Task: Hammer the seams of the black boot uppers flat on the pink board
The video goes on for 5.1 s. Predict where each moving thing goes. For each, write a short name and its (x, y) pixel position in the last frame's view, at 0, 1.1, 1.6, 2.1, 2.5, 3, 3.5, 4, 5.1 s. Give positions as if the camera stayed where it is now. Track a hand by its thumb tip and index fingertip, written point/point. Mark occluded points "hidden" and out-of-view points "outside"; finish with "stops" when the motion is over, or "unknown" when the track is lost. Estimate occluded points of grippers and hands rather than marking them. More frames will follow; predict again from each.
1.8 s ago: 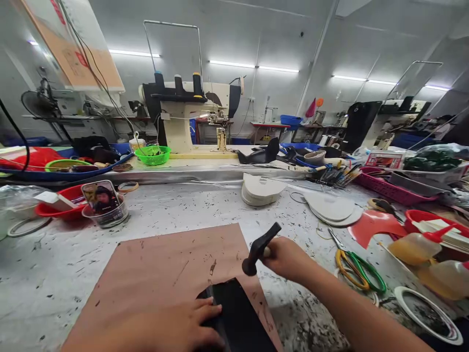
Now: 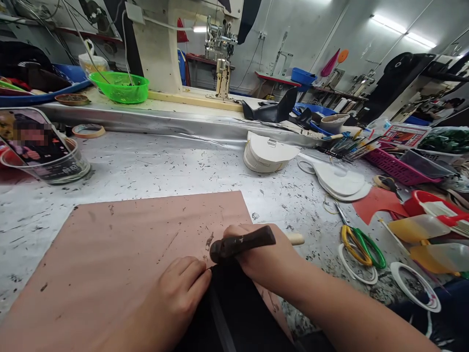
black boot upper: (227, 315) (217, 335) (217, 335) (212, 339) (213, 340) (207, 341) (208, 346) (203, 345) outside
hammer with wooden handle: (253, 242) (238, 251) (234, 248) (232, 254) (229, 262) (224, 264) (219, 262) (222, 265) (179, 293)
left hand: (205, 278)/(213, 279) (188, 280)/(196, 286) (186, 293)/(196, 297) (184, 290)/(198, 293) (182, 292)/(191, 300) (176, 301)/(190, 307) (154, 340)/(187, 316) outside/(188, 320) outside
right hand: (237, 248)/(231, 253) (227, 256)/(222, 262) (224, 257)/(219, 263) (222, 259)/(217, 266) (218, 260)/(215, 269) (209, 262)/(206, 268) (211, 268)/(207, 274) (200, 266)/(198, 272) (170, 307)/(163, 319)

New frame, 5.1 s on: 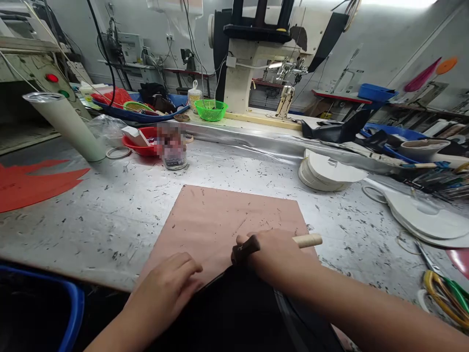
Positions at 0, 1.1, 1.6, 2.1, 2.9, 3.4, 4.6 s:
black boot upper: (238, 313) (211, 304) (204, 299) (224, 311) (228, 303) (219, 309) (211, 314)
hammer with wooden handle: (260, 245) hidden (259, 286) (263, 262) (247, 249) (243, 252) (226, 263)
left hand: (199, 279)/(203, 279) (171, 329)/(177, 311) (171, 276)/(168, 286) (189, 281)/(195, 284) (197, 272)/(208, 277) (190, 273)/(199, 275) (184, 275)/(191, 280)

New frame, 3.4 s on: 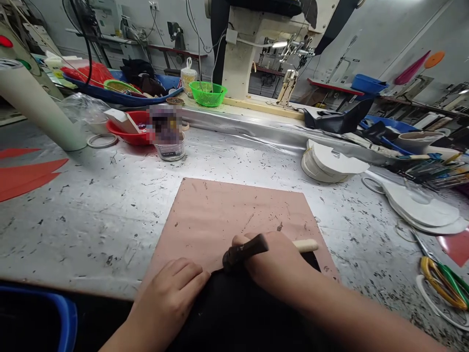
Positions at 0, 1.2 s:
black boot upper: (238, 315) (230, 322)
hammer with wooden handle: (258, 249) (241, 263)
left hand: (201, 278)/(211, 278) (194, 281)/(203, 285)
right hand: (247, 253)/(239, 258) (226, 263)/(223, 267)

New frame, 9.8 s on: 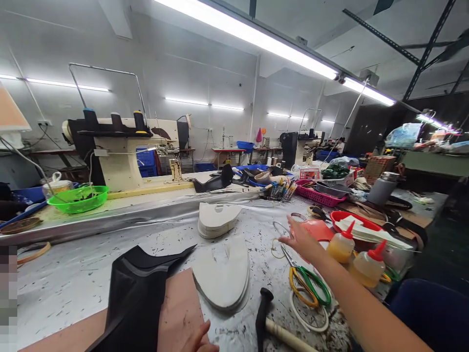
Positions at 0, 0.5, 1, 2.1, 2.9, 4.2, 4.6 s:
hammer with wooden handle: (282, 332) (297, 303) (290, 298) stops
stack of white U-shaped pieces: (222, 274) (222, 274) (221, 283) (223, 274) (224, 271) (227, 258) (221, 266)
right hand: (275, 239)/(278, 224) (293, 312)/(271, 283) (227, 309)/(221, 309) unknown

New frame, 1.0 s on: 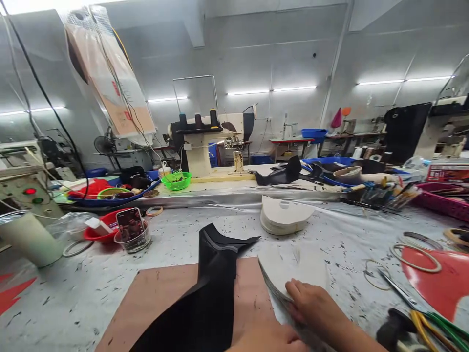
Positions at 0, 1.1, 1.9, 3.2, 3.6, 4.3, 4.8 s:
stack of white U-shaped pieces: (293, 274) (297, 267) (298, 264) (304, 252) (296, 257) (307, 257) (320, 251)
single white U-shaped piece: hidden hidden hidden (306, 298) (314, 296) (378, 276) (416, 275)
left hand: outside (290, 299)/(300, 290) (281, 289)/(293, 293) (287, 265)/(300, 271) (292, 280)/(304, 285) (300, 289)/(318, 291) (285, 271)/(306, 253)

